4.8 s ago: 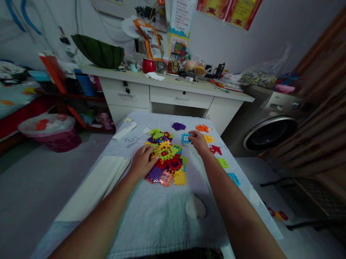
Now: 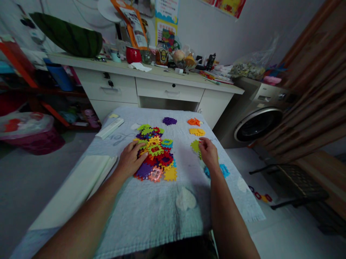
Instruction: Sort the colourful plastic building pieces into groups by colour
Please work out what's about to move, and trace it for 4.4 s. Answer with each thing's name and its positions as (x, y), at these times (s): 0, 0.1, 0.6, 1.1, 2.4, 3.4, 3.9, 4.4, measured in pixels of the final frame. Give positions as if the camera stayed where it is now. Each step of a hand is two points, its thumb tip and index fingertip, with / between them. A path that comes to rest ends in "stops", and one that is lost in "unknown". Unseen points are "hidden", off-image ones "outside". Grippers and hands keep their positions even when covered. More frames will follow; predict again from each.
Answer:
lime green square tile: (196, 147) (204, 145) (214, 151) (210, 155) (210, 155) hidden hidden hidden
lime green frame tile: (167, 142) (167, 142) (167, 142) (167, 142) (175, 146) (205, 151) (207, 155) hidden
right hand: (200, 144)/(198, 140) (209, 143)/(207, 140) (219, 150)/(217, 148) (213, 146)/(212, 144) (180, 148)/(175, 146) (207, 150)/(204, 149) (171, 158)/(171, 152) (175, 164)/(174, 163)

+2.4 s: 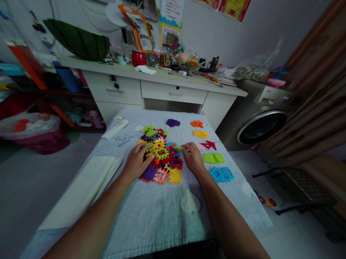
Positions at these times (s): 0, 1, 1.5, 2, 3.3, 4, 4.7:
lime green frame tile: (180, 148) (209, 154) (212, 158) hidden hidden hidden hidden
red frame tile: (176, 163) (176, 163) (176, 162) (177, 163) (205, 144) (205, 144) hidden
red tile: hidden hidden hidden hidden hidden (173, 153) (194, 141)
right hand: (184, 150)/(180, 148) (211, 152)/(208, 151) (176, 160)/(176, 154) (180, 166)/(179, 165) (207, 144)/(205, 144) (170, 159)/(171, 151) (201, 141)/(198, 140)

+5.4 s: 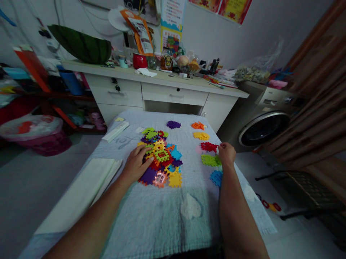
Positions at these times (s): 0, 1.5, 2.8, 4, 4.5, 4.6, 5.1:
light blue square tile: (176, 154) (183, 152) (223, 177) hidden hidden hidden hidden
purple square tile: (177, 163) (177, 163) (177, 163) (178, 134) (178, 124) (178, 124) (175, 125)
right hand: (221, 148)/(219, 145) (187, 150)/(185, 147) (225, 165)/(222, 162) (183, 136)/(183, 133) (181, 127)/(182, 127) unknown

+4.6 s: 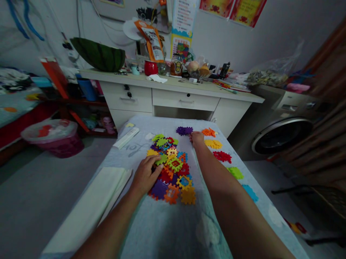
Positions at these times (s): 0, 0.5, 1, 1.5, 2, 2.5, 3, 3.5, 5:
lime green cut-out tile: (161, 141) (161, 141) (156, 138) (164, 142) (177, 149) (185, 148) (226, 162) (236, 163) (238, 173)
lime green solid tile: hidden hidden hidden hidden hidden (182, 155) (182, 155) (182, 155) (198, 158)
left hand: (162, 165)/(162, 160) (159, 162)/(158, 158) (157, 162)/(155, 155) (159, 163)/(156, 154) (161, 164)/(158, 157) (161, 165)/(159, 158) stops

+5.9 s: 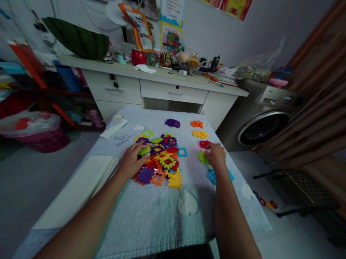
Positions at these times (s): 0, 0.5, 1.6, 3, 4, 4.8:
light blue frame tile: (182, 152) (181, 153) (216, 173) hidden hidden hidden
red window tile: (173, 150) (173, 150) (173, 150) (196, 139) (203, 144) hidden
yellow frame tile: hidden hidden hidden (167, 153) (167, 153) (182, 136)
right hand: (206, 151)/(205, 148) (183, 158)/(178, 148) (216, 181)/(211, 168) (202, 138)/(199, 135) (174, 154)/(171, 150) (188, 136)/(187, 133)

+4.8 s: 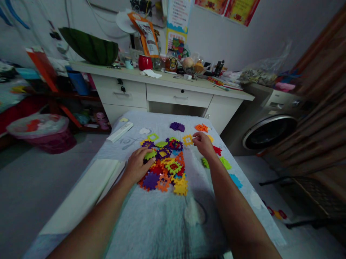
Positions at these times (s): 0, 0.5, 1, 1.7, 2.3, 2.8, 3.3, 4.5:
yellow frame tile: (188, 140) (212, 134) (211, 138) (211, 138) (211, 138) hidden hidden hidden
orange cut-out tile: (180, 158) (180, 158) (180, 158) (180, 158) (183, 146) (203, 126) (199, 127) (203, 128)
right hand: (194, 140)/(192, 137) (212, 134)/(213, 135) unknown

